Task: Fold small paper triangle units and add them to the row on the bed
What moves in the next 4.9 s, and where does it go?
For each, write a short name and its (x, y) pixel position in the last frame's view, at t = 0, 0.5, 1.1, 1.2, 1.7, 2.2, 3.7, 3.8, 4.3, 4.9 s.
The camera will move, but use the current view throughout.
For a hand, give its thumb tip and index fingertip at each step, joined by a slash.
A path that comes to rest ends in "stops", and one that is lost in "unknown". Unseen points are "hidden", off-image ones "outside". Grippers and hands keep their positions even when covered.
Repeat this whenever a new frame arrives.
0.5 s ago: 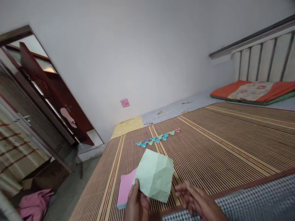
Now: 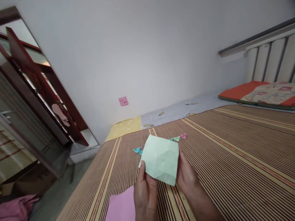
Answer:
light green paper sheet: (160, 160) (162, 166) (162, 165) (161, 166) (161, 166) (161, 165) (157, 172) (161, 179) (173, 177) (164, 173)
left hand: (144, 160)/(144, 153) (152, 167)/(150, 162) (145, 169)/(145, 168) (145, 169)/(145, 168) (146, 169)/(145, 166) (144, 169)/(144, 166) (145, 168)/(145, 167) (149, 169)/(150, 169) (166, 177)/(166, 174) (152, 171)/(149, 168)
right hand: (179, 145)/(166, 147) (173, 155)/(172, 155) (176, 153)/(178, 157) (177, 152)/(176, 156) (172, 157)/(169, 155) (174, 156)/(174, 160) (174, 155)/(173, 159) (175, 155)/(172, 158) (175, 157)/(176, 159) (173, 160)/(175, 160)

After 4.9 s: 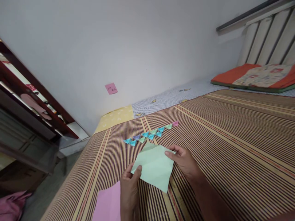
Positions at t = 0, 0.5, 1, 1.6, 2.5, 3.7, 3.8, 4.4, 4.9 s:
light green paper sheet: (154, 165) (154, 157) (142, 159) (144, 157) (146, 156) (155, 160) stops
left hand: (141, 165)/(139, 161) (140, 166)/(136, 158) (151, 163)/(147, 156) (143, 160)/(144, 163) (147, 161)/(147, 164) (146, 162)/(146, 165) (136, 161)/(138, 165) (147, 162)/(146, 170) (144, 161)/(147, 167)
right hand: (164, 152)/(166, 151) (168, 148)/(170, 148) (159, 159)/(161, 159) (156, 163)/(160, 164) (156, 166)/(157, 166) (159, 164)/(163, 163) (159, 164)/(163, 164) (161, 154)/(164, 162) (163, 151)/(163, 159)

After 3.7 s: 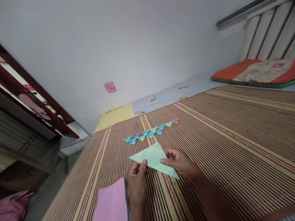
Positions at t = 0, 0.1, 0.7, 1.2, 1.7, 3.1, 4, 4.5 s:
light green paper sheet: (154, 158) (154, 158) (153, 157) (153, 158) (161, 156) (152, 152) (149, 151) (147, 153)
left hand: (146, 160)/(146, 163) (136, 159)/(138, 163) (147, 160)/(146, 168) (144, 159)/(147, 164) (153, 159)/(147, 151) (143, 162)/(137, 152) (144, 162)/(141, 159) (149, 158)/(147, 160)
right hand: (159, 161)/(163, 161) (159, 161)/(163, 161) (161, 152)/(164, 159) (163, 149)/(163, 156) (159, 152)/(157, 150) (164, 148)/(162, 148) (161, 151)/(163, 153) (159, 153)/(164, 155)

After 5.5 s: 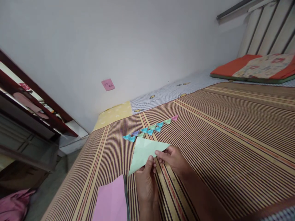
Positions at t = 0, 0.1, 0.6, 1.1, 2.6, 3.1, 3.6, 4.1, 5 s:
light green paper sheet: (145, 152) (145, 152) (147, 152) (157, 143) (146, 154) (156, 157) (155, 157) (151, 154) (152, 151)
left hand: (154, 156)/(152, 160) (152, 156)/(151, 160) (154, 155)/(149, 150) (145, 156)/(147, 165) (149, 159)/(144, 155) (153, 159)/(153, 161) (153, 159)/(153, 161) (151, 158)/(150, 159) (128, 157)/(134, 156)
right hand: (154, 152)/(156, 154) (158, 148)/(160, 150) (157, 150)/(155, 148) (164, 143)/(165, 144) (166, 141)/(167, 141) (162, 145)/(162, 151) (161, 145)/(162, 152) (157, 156)/(159, 154) (160, 152)/(162, 151)

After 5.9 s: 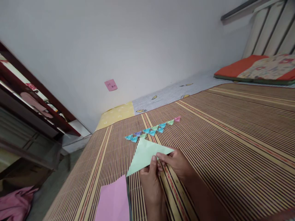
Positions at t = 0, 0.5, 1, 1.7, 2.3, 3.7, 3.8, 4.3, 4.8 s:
light green paper sheet: (146, 153) (145, 153) (155, 150) (153, 151) (144, 152) (164, 159) (164, 160) (163, 160) (145, 154)
left hand: (157, 156)/(158, 164) (154, 156)/(155, 164) (144, 156)/(144, 163) (160, 158)/(161, 168) (150, 158)/(153, 168) (153, 160)/(153, 161) (159, 161)/(159, 162) (163, 163)/(163, 164) (148, 158)/(145, 159)
right hand: (155, 154)/(156, 158) (156, 152)/(158, 160) (159, 152)/(163, 157) (159, 154)/(162, 165) (178, 136)/(174, 144) (164, 149)/(167, 154) (164, 149)/(167, 154) (163, 149)/(167, 153) (176, 137)/(176, 139)

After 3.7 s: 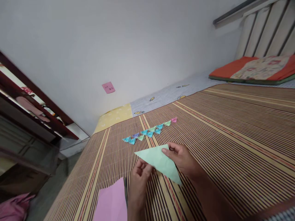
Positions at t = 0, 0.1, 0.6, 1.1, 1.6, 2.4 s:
light green paper sheet: (161, 160) (160, 161) (159, 161) (142, 156) stops
left hand: (150, 162)/(151, 162) (155, 163)/(156, 164) (160, 165)/(160, 165) (145, 160)/(142, 161) (143, 160)/(139, 165) (143, 160)/(139, 161)
right hand: (160, 151)/(164, 155) (160, 151)/(163, 155) (159, 150)/(163, 155) (172, 138)/(172, 140) (170, 139)/(171, 141) (170, 140)/(170, 142)

